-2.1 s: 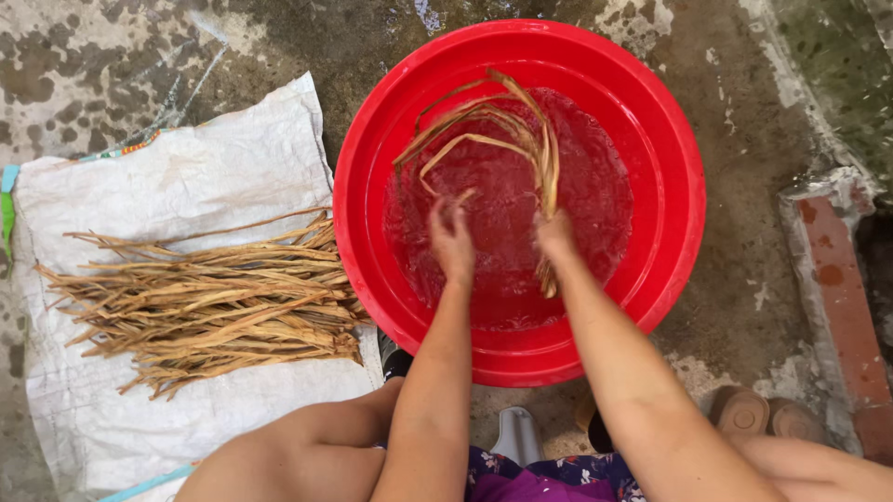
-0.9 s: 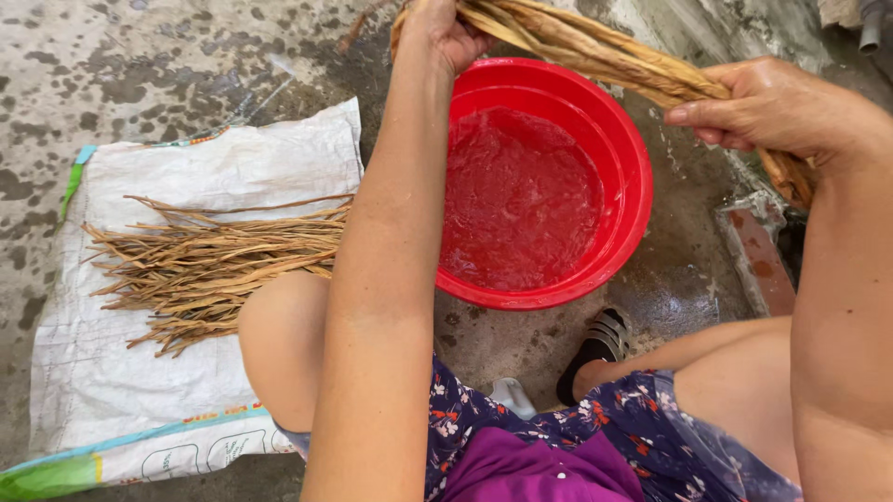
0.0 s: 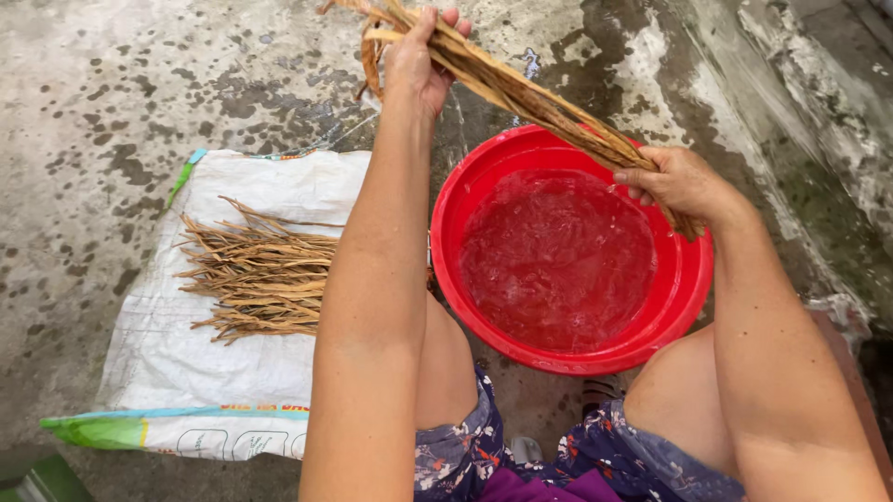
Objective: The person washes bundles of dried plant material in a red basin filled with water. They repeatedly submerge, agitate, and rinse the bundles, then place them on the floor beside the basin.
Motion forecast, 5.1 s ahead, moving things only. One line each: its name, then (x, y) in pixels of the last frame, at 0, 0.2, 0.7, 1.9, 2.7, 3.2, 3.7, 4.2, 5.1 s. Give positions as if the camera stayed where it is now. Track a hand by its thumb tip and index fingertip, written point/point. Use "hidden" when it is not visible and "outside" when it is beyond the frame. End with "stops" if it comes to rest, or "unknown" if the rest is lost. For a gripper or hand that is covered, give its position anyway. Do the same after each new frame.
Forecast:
small bunch of dried stalks: (527, 100) (507, 120) (520, 124) (511, 124) (508, 125) (487, 122) (303, 185) hidden hidden
white and green woven sack: (244, 321) (244, 321) (244, 321) (244, 321) (244, 321) (244, 321) (244, 321) (244, 321) (273, 313)
red plastic basin: (569, 251) (569, 251) (569, 251) (569, 251) (569, 251) (569, 251) (569, 251) (565, 227) (625, 224)
left hand: (427, 7)/(441, 12) (421, 53)/(435, 56) (430, 59)/(439, 59) (424, 62)/(434, 63) (421, 65)/(431, 64) (392, 66)/(405, 69) (134, 171)/(152, 173) (307, 435)/(278, 466) (309, 339)/(314, 330)
right hand: (618, 177)/(627, 184) (612, 179)/(618, 182) (617, 181)/(628, 182) (610, 179)/(616, 184) (606, 181)/(612, 186) (598, 183)/(604, 188) (385, 217)/(385, 203) (425, 305)/(427, 257) (587, 354)/(553, 310)

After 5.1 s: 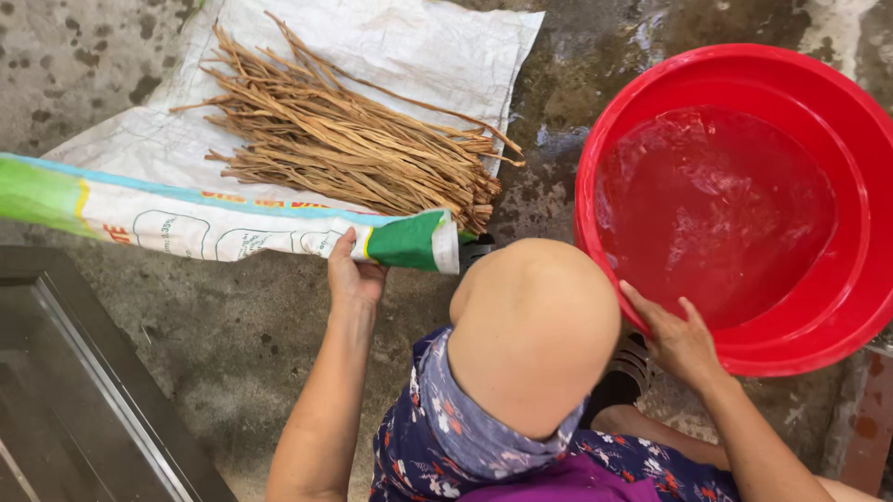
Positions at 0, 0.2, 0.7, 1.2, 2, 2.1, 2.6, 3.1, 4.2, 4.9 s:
pile of dried stalks: (356, 139) (356, 139) (356, 139) (390, 107) (356, 148) (336, 105) (317, 115) (300, 125) hidden hidden
white and green woven sack: (300, 174) (304, 181) (338, 159) (340, 79) (306, 72) (313, 67) (329, 132) (322, 154) (326, 100) (322, 53)
red plastic basin: (744, 209) (763, 207) (730, 207) stops
left hand: (349, 231)/(354, 221) (377, 207)/(387, 196) (416, 263)/(426, 251) (417, 211)/(432, 137) (429, 198)/(429, 193) (440, 180)/(439, 174) (447, 172)/(436, 145) (390, 177)/(357, 187) (400, 153)/(383, 139) (386, 117)/(367, 99)
right hand: (642, 338)/(626, 284) (686, 348)/(667, 296) (612, 207)/(608, 173) (491, 124)/(505, 94) (446, 198)/(440, 162) (448, 206)/(444, 183) (468, 192)/(491, 126) (449, 253)/(443, 189) (443, 188)/(447, 134) (450, 158)/(452, 86)

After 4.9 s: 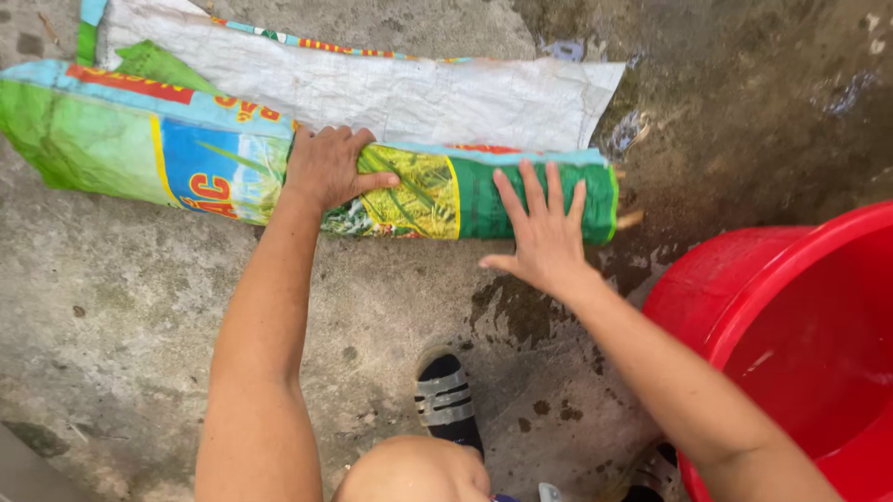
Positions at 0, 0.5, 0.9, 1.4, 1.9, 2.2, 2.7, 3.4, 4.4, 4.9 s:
white and green woven sack: (314, 167) (343, 113) (371, 142) (434, 295) outside hidden hidden outside outside outside
left hand: (398, 186)/(367, 143) (438, 123)/(402, 53) (430, 140)/(385, 104) (419, 219)/(390, 205) (752, 338)/(616, 213) unknown
right hand: (487, 260)/(502, 171) (507, 185)/(511, 98) (497, 201)/(518, 108) (665, 408)/(664, 359) outside outside unknown

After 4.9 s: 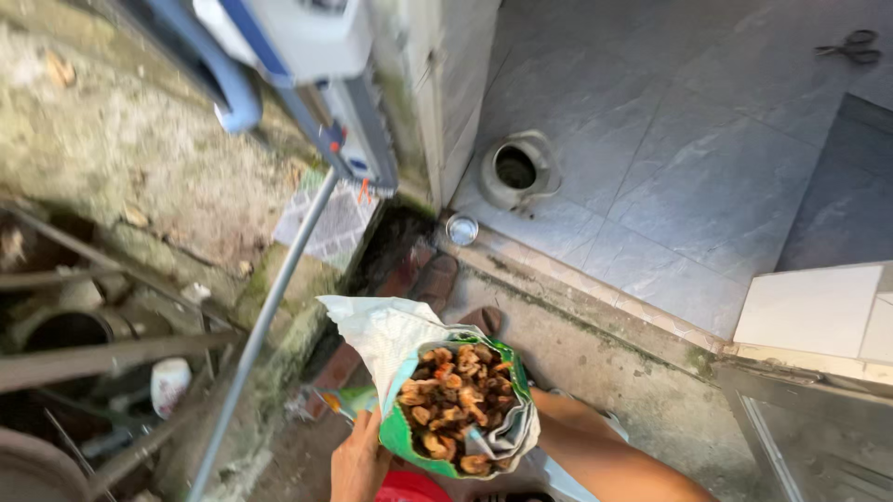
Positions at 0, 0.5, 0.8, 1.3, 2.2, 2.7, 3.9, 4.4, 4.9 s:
pile of dried stalks: (455, 402) (549, 347) (648, 283) outside (319, 16) (318, 22) hidden hidden hidden
white and green woven sack: (426, 390) (543, 310) (650, 235) outside outside outside outside outside hidden
left hand: (384, 445)/(382, 397) (459, 375)/(447, 295) (532, 312)/(542, 247) (681, 125)/(695, 65) (447, 65)/(439, 90) (446, 39)/(444, 69) outside outside outside
right hand: (445, 416)/(430, 365) (512, 401)/(493, 348) (590, 345)/(574, 298) (818, 97)/(850, 55) (643, 74)/(633, 64) (686, 75)/(675, 70) (830, 2)/(809, 10) outside outside

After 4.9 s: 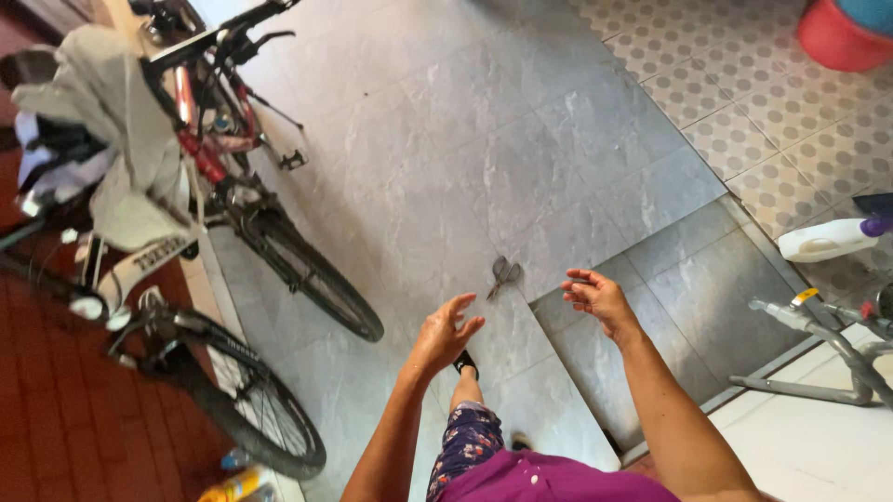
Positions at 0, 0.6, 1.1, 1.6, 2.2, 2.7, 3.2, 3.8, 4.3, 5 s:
left hand: (480, 322)/(471, 298) (444, 134)/(446, 121) outside outside outside outside outside outside outside outside
right hand: (577, 286)/(572, 276) (587, 183)/(585, 178) (583, 33)/(582, 31) outside outside outside outside outside outside outside

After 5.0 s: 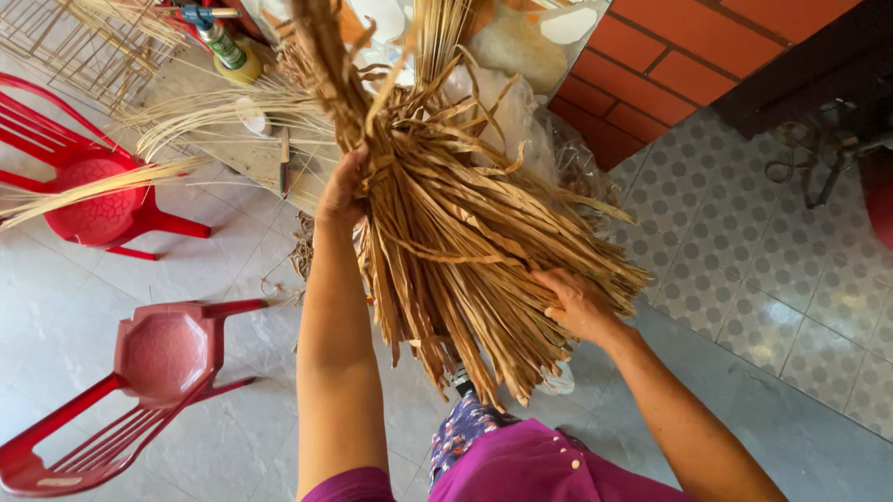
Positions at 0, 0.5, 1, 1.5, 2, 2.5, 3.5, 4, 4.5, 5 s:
large tied bundle of dried stalks: (384, 188) (372, 172) (334, 203) (333, 185) (303, 188) (245, 182) (775, 192) outside outside outside
left hand: (359, 149)/(371, 142) (366, 159)/(378, 161) (336, 219)/(344, 189) (321, 190)/(333, 159) (276, 183)/(304, 184) (190, 126)/(205, 145) outside outside outside outside
right hand: (551, 312)/(538, 273) (546, 288)/(543, 269) (429, 212)/(424, 155) (457, 158)/(457, 114) (389, 207)/(390, 176) (544, 177)/(551, 132) outside outside outside outside

